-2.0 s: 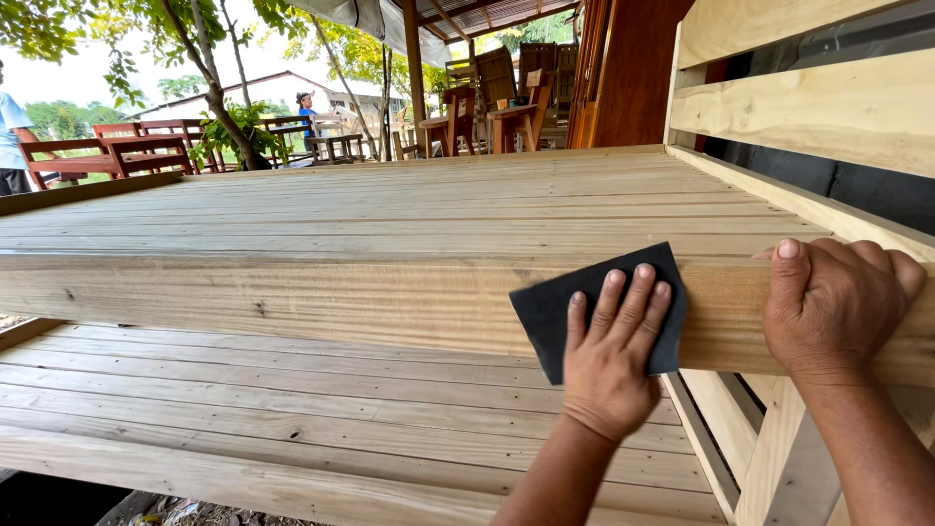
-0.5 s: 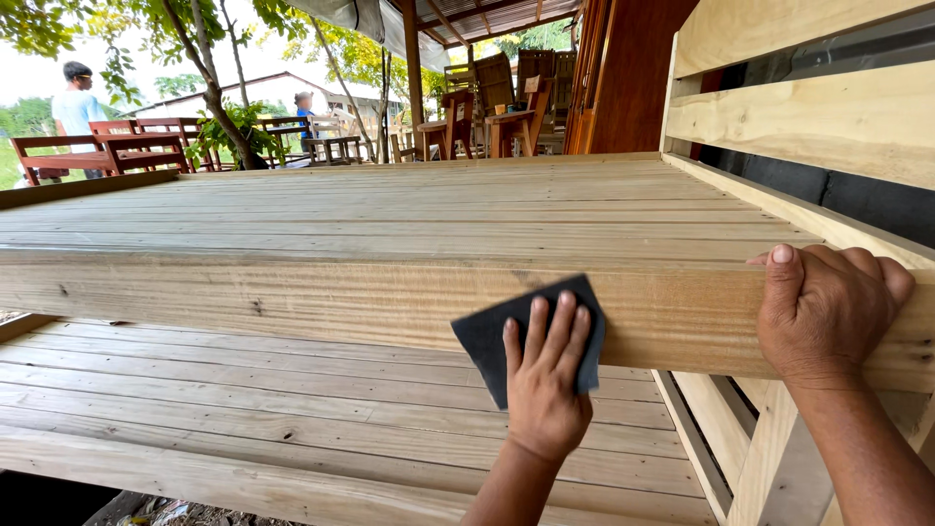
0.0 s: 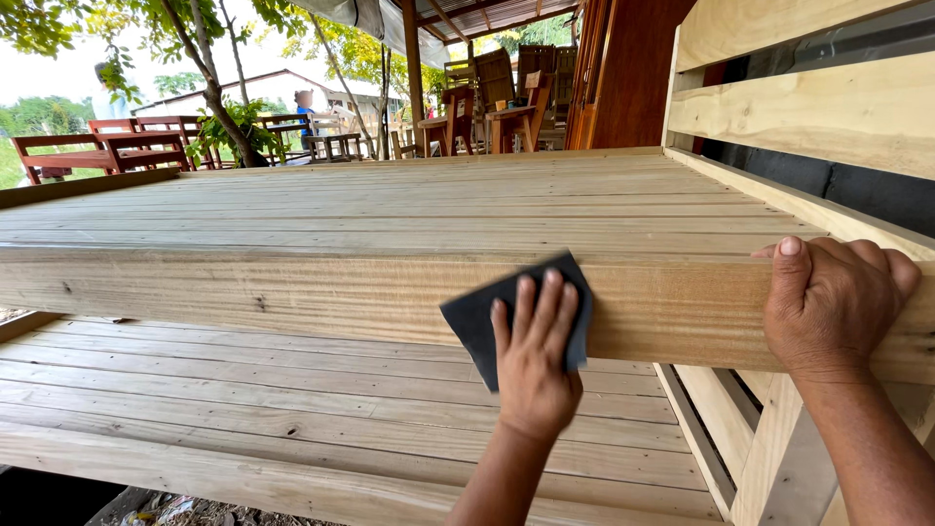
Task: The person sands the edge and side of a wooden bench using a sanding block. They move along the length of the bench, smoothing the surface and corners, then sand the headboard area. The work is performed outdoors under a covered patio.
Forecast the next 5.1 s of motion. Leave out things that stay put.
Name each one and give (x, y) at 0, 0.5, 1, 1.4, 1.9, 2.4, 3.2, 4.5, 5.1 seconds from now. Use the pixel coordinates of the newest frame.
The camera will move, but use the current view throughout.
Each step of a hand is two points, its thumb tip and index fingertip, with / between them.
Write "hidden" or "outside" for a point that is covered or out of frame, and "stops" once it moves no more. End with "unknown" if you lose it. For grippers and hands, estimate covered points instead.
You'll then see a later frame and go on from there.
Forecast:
black sandpaper sheet: (520, 319) (526, 323) (537, 320) (541, 348) (519, 352) (527, 350) (305, 313) (403, 351) (474, 341)
left hand: (557, 348)/(566, 285) (564, 344)/(574, 288) (578, 345)/(588, 288) (577, 371)/(597, 312) (559, 374)/(570, 317) (569, 379)/(579, 310) (358, 274)/(338, 239) (455, 366)/(436, 321) (513, 362)/(499, 295)
right hand: (792, 249)/(771, 280) (800, 246)/(776, 276) (798, 247)/(776, 278) (789, 242)/(772, 279) (723, 246)/(723, 275) (634, 258)/(641, 265) (648, 248)/(648, 283) (774, 267)/(749, 286) (798, 268)/(751, 279)

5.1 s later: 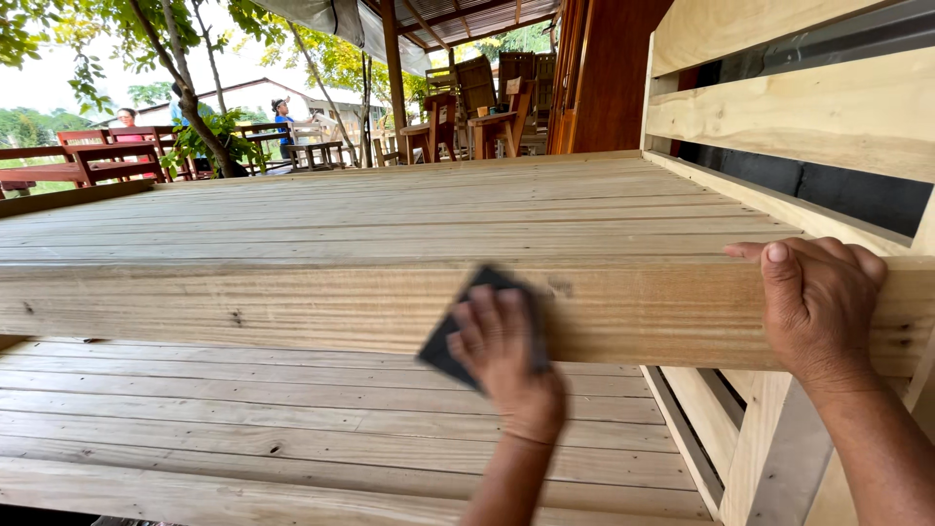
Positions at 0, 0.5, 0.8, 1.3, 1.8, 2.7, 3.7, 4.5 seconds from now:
black sandpaper sheet: (484, 330) (445, 315) (702, 308) (642, 286) (555, 282) (714, 284) (860, 267) (693, 308)
left hand: (521, 350)/(506, 286) (507, 294)/(466, 257) (738, 350)/(779, 274) (698, 318)/(687, 232) (624, 299)/(581, 226) (730, 300)/(736, 280) (569, 236)/(552, 279) (570, 244)/(553, 276)
right hand: (779, 249)/(738, 264) (866, 241)/(811, 264) (870, 247)/(811, 264) (883, 243)/(818, 259) (860, 243)/(808, 266) (902, 394)/(881, 306) (736, 309)/(796, 247) (659, 375)/(641, 313)

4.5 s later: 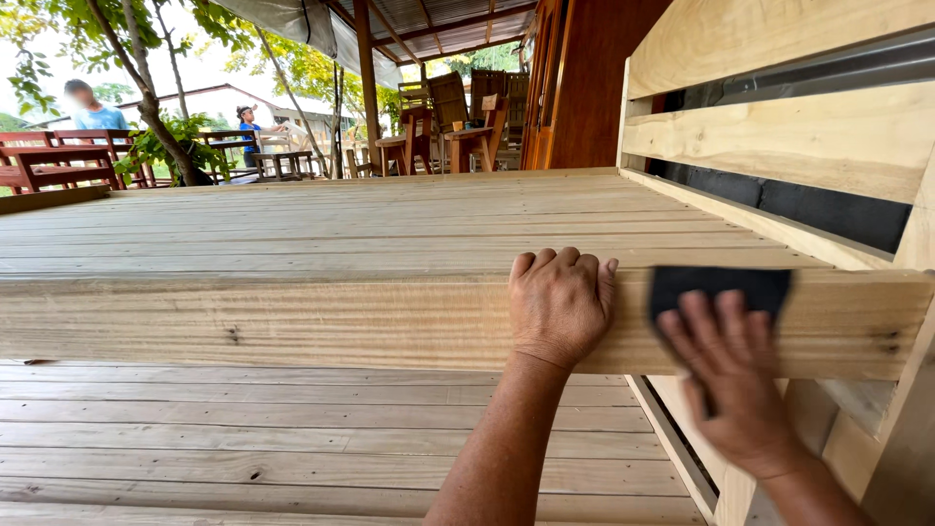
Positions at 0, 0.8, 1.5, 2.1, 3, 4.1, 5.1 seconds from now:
black sandpaper sheet: (716, 314) (820, 293) (852, 345) (856, 338) (843, 354) (698, 288) (628, 334)
left hand: (610, 255)/(588, 285) (619, 260)/(597, 287) (623, 256)/(598, 288) (619, 258)/(600, 291) (614, 257)/(595, 290) (609, 260)/(594, 288) (553, 259)/(547, 290)
right hand: (684, 378)/(669, 319) (779, 351)/(774, 295) (815, 392)/(799, 336) (806, 394)/(807, 329) (796, 415)/(793, 343) (645, 344)/(654, 288) (613, 394)/(580, 332)

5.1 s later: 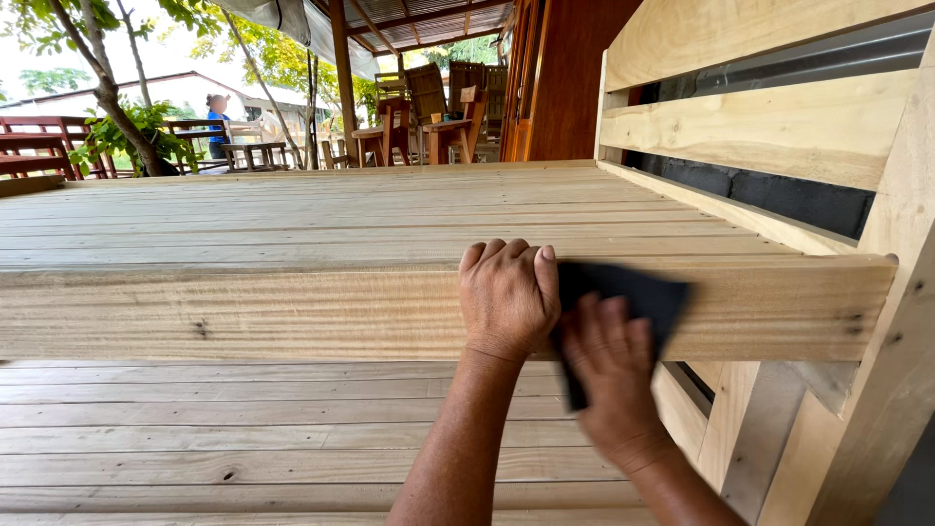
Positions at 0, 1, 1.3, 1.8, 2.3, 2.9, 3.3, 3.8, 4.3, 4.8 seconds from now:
black sandpaper sheet: (617, 321) (736, 332) (644, 343) (567, 360) (590, 277) (538, 280) (726, 325) (811, 386) (820, 383) (825, 374)
left hand: (544, 243)/(537, 276) (527, 240)/(520, 282) (524, 242)/(521, 280) (512, 238)/(525, 262) (475, 252)/(474, 264) (454, 257)/(464, 253) (453, 257)/(464, 252) (473, 247)/(479, 256) (621, 254)/(613, 252) (710, 263)/(695, 253)
right hand: (602, 383)/(569, 320) (650, 356)/(689, 314) (609, 386)/(594, 334) (560, 405)/(529, 355) (552, 339)/(541, 274) (521, 339)/(495, 281) (641, 344)/(685, 307) (736, 403)/(772, 361) (738, 392)/(795, 357) (732, 378)/(791, 345)

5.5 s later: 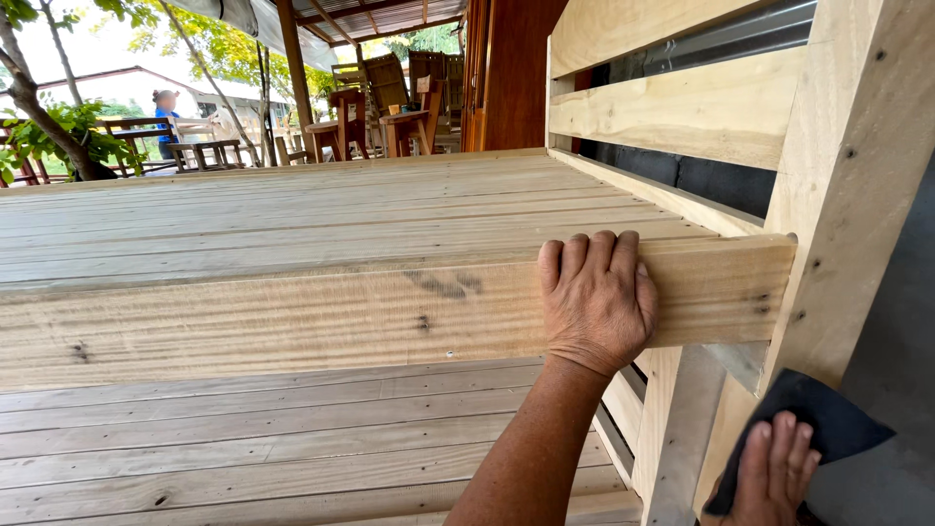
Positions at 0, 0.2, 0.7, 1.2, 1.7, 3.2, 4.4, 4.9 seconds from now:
black sandpaper sheet: (795, 434) (797, 360) (804, 373) (805, 372) (827, 324) (884, 251) (857, 300) (836, 337)
left hand: (639, 266)/(625, 233) (642, 264)/(627, 234) (649, 258)/(633, 233) (659, 254)/(640, 235) (665, 258)/(645, 237) (673, 253)/(653, 223) (673, 249)/(651, 215) (698, 278)/(681, 214)
right hand: (718, 466)/(762, 424) (721, 397)/(757, 345) (728, 403)/(755, 354) (719, 396)/(756, 346) (741, 356)/(791, 306) (797, 292)/(865, 247) (767, 320)/(835, 286) (757, 357)/(825, 332)

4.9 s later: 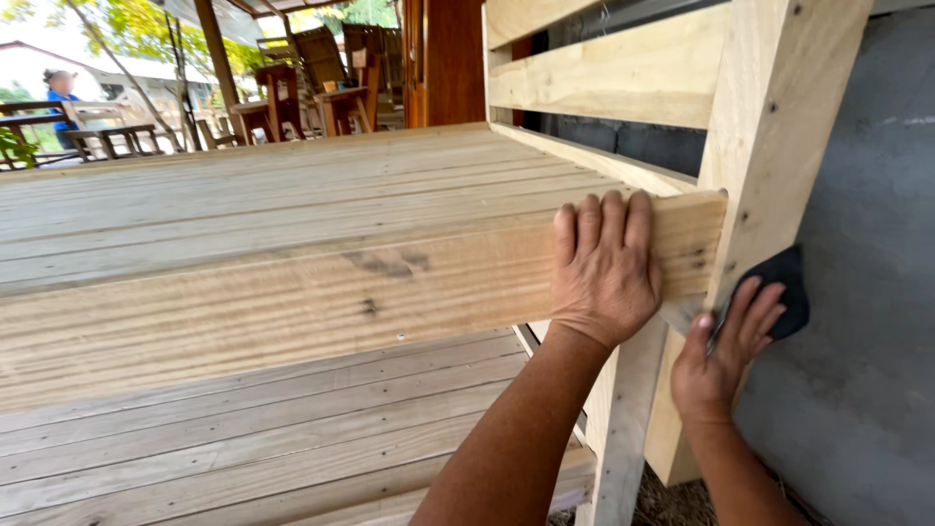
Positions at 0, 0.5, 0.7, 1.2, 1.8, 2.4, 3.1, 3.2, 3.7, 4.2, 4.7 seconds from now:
black sandpaper sheet: (768, 298) (778, 312) (744, 410) (755, 407) (756, 430) (738, 438) (747, 351) (750, 339) (729, 396) (708, 456) (705, 456)
left hand: (651, 254)/(633, 192) (676, 260)/(671, 184) (680, 262)/(679, 184) (685, 260)/(683, 181) (693, 254)/(685, 180) (698, 247)/(685, 177) stops
right hand: (702, 322)/(758, 294) (739, 321)/(780, 309) (711, 392)/(769, 392) (720, 394)/(767, 388) (745, 419)/(730, 420) (717, 419)/(760, 414) (686, 405)/(705, 345) (702, 402)/(702, 339) (735, 443)/(695, 396) (721, 492)/(675, 447) (730, 501)/(684, 448)

